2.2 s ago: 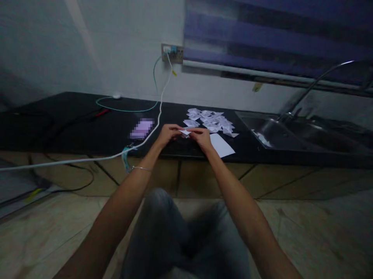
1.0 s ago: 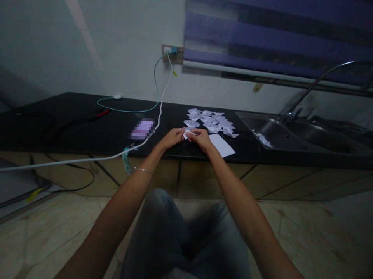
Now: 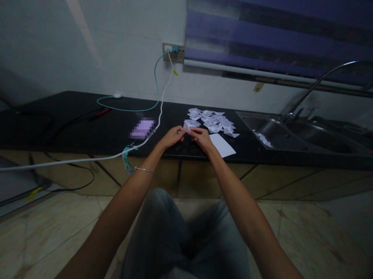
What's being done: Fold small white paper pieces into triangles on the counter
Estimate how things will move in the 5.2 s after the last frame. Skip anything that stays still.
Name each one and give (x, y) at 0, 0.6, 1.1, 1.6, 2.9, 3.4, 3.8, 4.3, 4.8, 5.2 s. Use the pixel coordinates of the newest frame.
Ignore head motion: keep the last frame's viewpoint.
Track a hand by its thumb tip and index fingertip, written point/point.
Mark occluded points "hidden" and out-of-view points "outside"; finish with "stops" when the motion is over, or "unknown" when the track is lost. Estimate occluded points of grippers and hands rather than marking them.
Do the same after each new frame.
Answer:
left hand: (188, 130)/(184, 136) (187, 127)/(186, 141) (187, 127)/(187, 137) (188, 125)/(189, 137) (187, 137)/(187, 140) (188, 130)/(190, 136) (188, 132)/(187, 137) (186, 132)/(186, 134) (177, 120)/(176, 123) (187, 126)/(186, 133)

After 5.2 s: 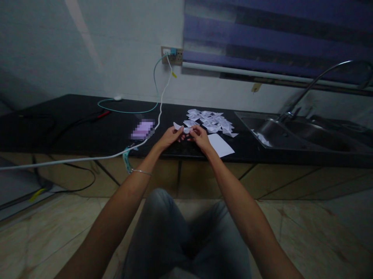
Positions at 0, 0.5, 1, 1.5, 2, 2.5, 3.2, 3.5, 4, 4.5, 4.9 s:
small folded white paper piece: (183, 129) (182, 129) (182, 129) (183, 128) (184, 132) (183, 133) (184, 133) (192, 126) (180, 109) stops
left hand: (185, 127)/(185, 134) (183, 125)/(183, 136) (186, 128)/(185, 138) (177, 121)/(178, 130) (183, 131)/(184, 133) (184, 132)/(185, 134) (184, 132)/(185, 134) (183, 126)/(183, 128) (188, 133)/(187, 138) stops
right hand: (189, 130)/(190, 131) (188, 131)/(189, 132) (189, 131)/(190, 132) (190, 129)/(191, 130) (187, 134)/(185, 131) (186, 135)/(183, 134) (185, 136)/(185, 137) (190, 126)/(188, 125) (181, 108)/(184, 109) (184, 111)/(184, 108) (192, 116)/(195, 116)

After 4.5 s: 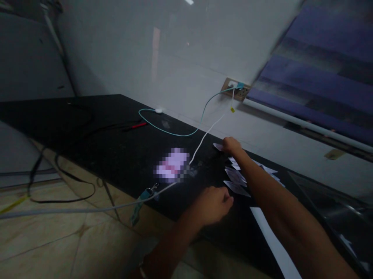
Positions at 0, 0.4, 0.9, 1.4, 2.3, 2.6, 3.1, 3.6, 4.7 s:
white paper sheet: (277, 244) (277, 244) (276, 237) (244, 221) (232, 203) (229, 206) (226, 201) stops
left hand: (235, 200)/(230, 206) (232, 197)/(228, 206) (231, 199)/(224, 204) (231, 185)/(229, 199) (230, 182)/(233, 191) (242, 202)/(233, 191) (237, 194)/(227, 184) (238, 205)/(230, 196) (239, 205)/(231, 197)
right hand: (224, 149)/(224, 146) (246, 172)/(248, 172) (278, 246)/(282, 234) (257, 223)/(249, 219) (237, 197)/(243, 179) (241, 189)/(241, 178) (232, 200)/(231, 207) (240, 200)/(231, 197) (239, 202)/(234, 203)

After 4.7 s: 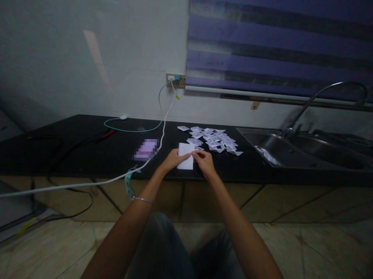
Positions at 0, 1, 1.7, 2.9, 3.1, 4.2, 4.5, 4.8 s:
white paper sheet: (186, 156) (186, 154) (192, 149) (190, 146) stops
left hand: (192, 154)/(191, 154) (191, 153)/(189, 154) (192, 153)/(189, 160) (191, 151)/(187, 154) (190, 150)/(188, 154) (190, 150)/(188, 153) (190, 149)/(187, 159) (187, 147)/(184, 165)

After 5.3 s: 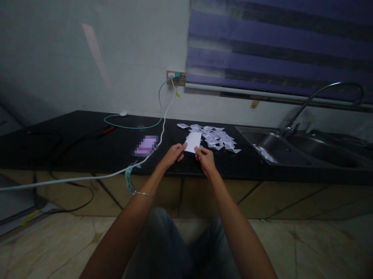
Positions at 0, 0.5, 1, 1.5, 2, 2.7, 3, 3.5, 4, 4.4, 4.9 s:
white paper sheet: (193, 143) (191, 142) (186, 146) (189, 151) (187, 154) (186, 156) (186, 157) (190, 153) stops
left hand: (188, 144)/(184, 155) (186, 143)/(181, 158) (185, 141)/(183, 153) (188, 144)/(186, 157) (188, 144)/(186, 156) (188, 144)/(185, 156) (183, 141)/(180, 155) (185, 153)/(187, 150) (183, 149)/(187, 148) (185, 146)/(189, 146) (191, 148)/(188, 154)
right hand: (195, 147)/(196, 156) (194, 148)/(195, 156) (190, 151)/(193, 160) (193, 148)/(192, 148) (191, 150)/(192, 153) (189, 151)/(194, 156) (189, 152)/(196, 157) (193, 149)/(194, 151) (193, 151)/(192, 147) (194, 150)/(193, 147) (196, 146)/(193, 143)

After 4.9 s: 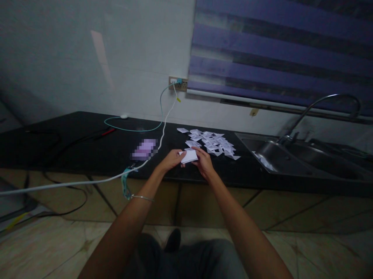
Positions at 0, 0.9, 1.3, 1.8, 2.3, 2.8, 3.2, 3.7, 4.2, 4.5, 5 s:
right hand: (195, 151)/(192, 148) (189, 154)/(191, 151) (191, 152)/(190, 155) (191, 152)/(190, 155) (194, 151)/(193, 153) (192, 153)/(192, 154) (190, 154)/(190, 155) (185, 161)/(189, 145) (186, 156)/(186, 156) (190, 154)/(190, 156) (193, 152)/(192, 153)

